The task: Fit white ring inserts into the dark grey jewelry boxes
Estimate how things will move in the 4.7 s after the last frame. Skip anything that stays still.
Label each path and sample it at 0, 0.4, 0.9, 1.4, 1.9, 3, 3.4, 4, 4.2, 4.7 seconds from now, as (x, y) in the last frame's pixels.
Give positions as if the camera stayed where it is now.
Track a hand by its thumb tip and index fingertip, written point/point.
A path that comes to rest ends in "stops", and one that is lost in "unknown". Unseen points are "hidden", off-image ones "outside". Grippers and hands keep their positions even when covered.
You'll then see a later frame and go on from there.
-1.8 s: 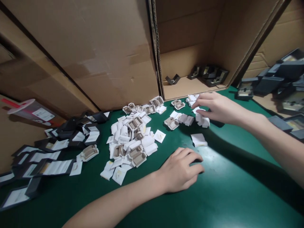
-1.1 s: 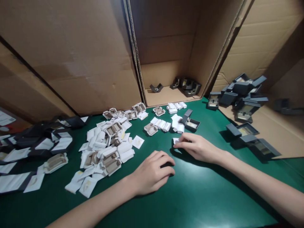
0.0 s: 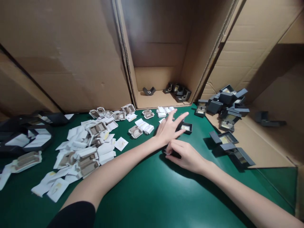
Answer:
dark grey hinged jewelry box: (184, 127) (179, 129) (167, 150) (163, 148) (165, 147) stops
flat white liner pad: (168, 152) (169, 148) (167, 141) (162, 144) (162, 144) (164, 147) stops
white ring insert: hidden hidden hidden (154, 150) (155, 152) (157, 155) stops
left hand: (183, 130)/(187, 114) (175, 125)/(181, 117) (160, 142)/(169, 133) (153, 139)/(158, 134) (165, 164)/(162, 142) (166, 164)/(167, 145) (167, 164)/(168, 148) stops
right hand: (168, 156)/(169, 156) (169, 155)/(171, 156) (175, 151)/(170, 149) (170, 152)/(164, 150) (169, 152)/(164, 149) (169, 157)/(163, 155) (169, 159)/(164, 156) (169, 158)/(168, 159) (169, 158)/(168, 159) (169, 159)/(165, 158)

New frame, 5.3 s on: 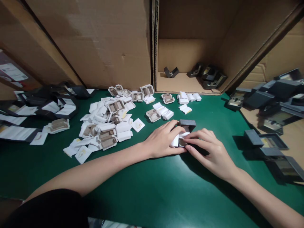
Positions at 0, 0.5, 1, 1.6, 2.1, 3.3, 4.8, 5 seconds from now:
dark grey hinged jewelry box: (186, 133) (186, 133) (186, 133) (184, 131) (182, 129) (167, 107) (174, 117) (174, 117)
flat white liner pad: (184, 136) (184, 136) (184, 134) (183, 131) (182, 130) (169, 109) (174, 119) (174, 119)
white ring insert: (175, 141) (175, 142) (176, 142) (174, 140) (172, 138) (166, 134) (181, 131) (181, 132)
left hand: (187, 151)/(186, 135) (186, 150)/(186, 133) (187, 150)/(188, 131) (182, 147)/(185, 129) (181, 144)/(184, 128) (174, 121)/(168, 103) (179, 127)/(177, 114) (179, 128)/(177, 115)
right hand: (189, 146)/(183, 142) (187, 148)/(181, 143) (187, 147)/(182, 142) (187, 148)/(180, 139) (184, 146)/(178, 134) (181, 144)/(176, 132) (183, 136)/(186, 132) (184, 136)/(185, 133)

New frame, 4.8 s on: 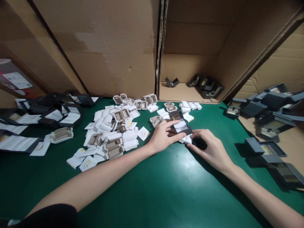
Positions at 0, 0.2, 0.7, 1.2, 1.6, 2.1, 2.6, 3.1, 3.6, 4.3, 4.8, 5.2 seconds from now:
dark grey hinged jewelry box: (180, 125) (180, 126) (184, 131) (182, 130) (184, 132) (184, 131) (184, 132) (184, 132) (184, 132) (188, 135) stops
flat white liner pad: (180, 127) (180, 128) (184, 132) (182, 130) (182, 133) (182, 133) (182, 133) (182, 133) (183, 132) hidden hidden hidden
white ring insert: (187, 139) (187, 140) (190, 146) (196, 138) (194, 137) (192, 138) (193, 140) (194, 140) (197, 142) (192, 143) (189, 143) (192, 141)
left hand: (186, 135)/(183, 122) (186, 136)/(183, 123) (190, 144)/(186, 128) (187, 144)/(185, 126) (185, 147)/(186, 131) (184, 145)/(187, 130) (183, 145)/(188, 130) (183, 145)/(187, 130) (184, 145)/(188, 130) (187, 149)/(190, 133) stops
right hand: (189, 144)/(192, 139) (191, 144)/(191, 141) (188, 147)/(190, 139) (195, 142)/(195, 137) (193, 141)/(198, 137) (203, 141)/(194, 137) (203, 145)/(196, 141) (200, 145)/(196, 139) (200, 148)/(198, 140) (193, 149)/(190, 139) (192, 151)/(189, 143) (195, 148)/(193, 139)

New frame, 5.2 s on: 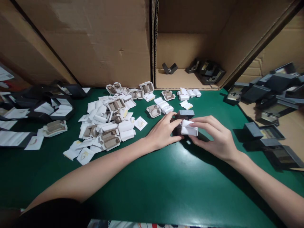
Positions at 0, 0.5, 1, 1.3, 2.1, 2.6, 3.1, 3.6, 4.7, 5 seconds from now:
dark grey hinged jewelry box: (186, 123) (186, 123) (185, 123) (186, 123) (186, 124) (192, 124) stops
white ring insert: (189, 129) (187, 130) (185, 129) (185, 130) (180, 130) (184, 129) (184, 130) (182, 128) (184, 131) (185, 133)
left hand: (183, 137)/(186, 123) (183, 137)/(185, 124) (184, 138)/(187, 122) (184, 138)/(188, 121) (178, 136)/(190, 124) (185, 135)/(187, 129) (182, 131)/(184, 132) (182, 132)/(182, 134) (183, 131)/(186, 129) (184, 131)/(185, 131)
right hand: (192, 135)/(190, 127) (191, 136)/(187, 131) (189, 136)/(183, 125) (188, 136)/(182, 126) (192, 131)/(183, 127) (194, 132)/(190, 130) (194, 131)/(192, 132) (194, 132)/(193, 133) (193, 132)/(191, 133) (192, 131)/(190, 132)

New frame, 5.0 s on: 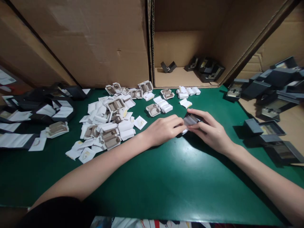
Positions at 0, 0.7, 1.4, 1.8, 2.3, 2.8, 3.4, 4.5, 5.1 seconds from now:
dark grey hinged jewelry box: (190, 122) (191, 122) (189, 122) (185, 118) (181, 120) (178, 119) (166, 119) (162, 124) (165, 121)
flat white liner pad: (190, 120) (190, 120) (189, 120) (183, 118) hidden hidden hidden hidden hidden
white ring insert: (184, 131) (184, 131) (184, 129) (184, 126) (180, 125) (176, 124) hidden (161, 131) (164, 129)
small white square card: (186, 103) (186, 103) (186, 103) (186, 103) (186, 103) (186, 103) (186, 103) (181, 102) (176, 104)
left hand: (183, 129)/(184, 129) (183, 129)/(182, 131) (182, 133)/(179, 134) (185, 135)/(186, 133) (188, 145)/(189, 132) (180, 152)/(183, 137) (175, 153)/(176, 129) (157, 138)/(168, 133) (161, 139)/(165, 131)
right hand: (191, 129)/(190, 130) (191, 130)/(189, 130) (191, 129)/(189, 130) (195, 126)/(190, 124) (190, 128)/(185, 123) (188, 135)/(181, 124) (177, 132)/(171, 127) (185, 103)/(186, 101) (179, 109)/(176, 107)

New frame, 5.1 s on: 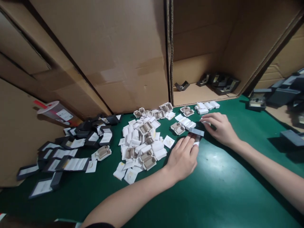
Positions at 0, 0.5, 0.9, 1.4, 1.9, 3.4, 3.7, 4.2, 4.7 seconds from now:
dark grey hinged jewelry box: (195, 137) (195, 136) (198, 138) (199, 139) (198, 141) (201, 146) (199, 142) (200, 144) (201, 145)
white ring insert: (196, 144) (195, 143) (198, 146) (199, 146) (199, 147) hidden hidden (203, 150) (201, 149)
white ring insert: (201, 108) (201, 108) (201, 108) (212, 118) hidden (213, 117) stops
white ring insert: (189, 124) (189, 124) (189, 124) (189, 124) (189, 124) hidden (167, 146) stops
flat white liner pad: (181, 118) (181, 118) (181, 118) (181, 118) (181, 118) hidden (180, 122) (211, 130) (207, 135)
left hand: (195, 154)/(197, 147) (194, 155)/(196, 146) (195, 155)/(201, 148) (195, 156)/(202, 148) (197, 158)/(201, 150) (198, 159)/(204, 149) (200, 158)/(203, 149) (202, 160)/(204, 150) (204, 158)/(204, 149)
right hand: (205, 124)/(201, 122) (204, 124)/(200, 123) (215, 115)/(211, 104) (212, 117)/(208, 114) (195, 120)/(190, 120) unknown

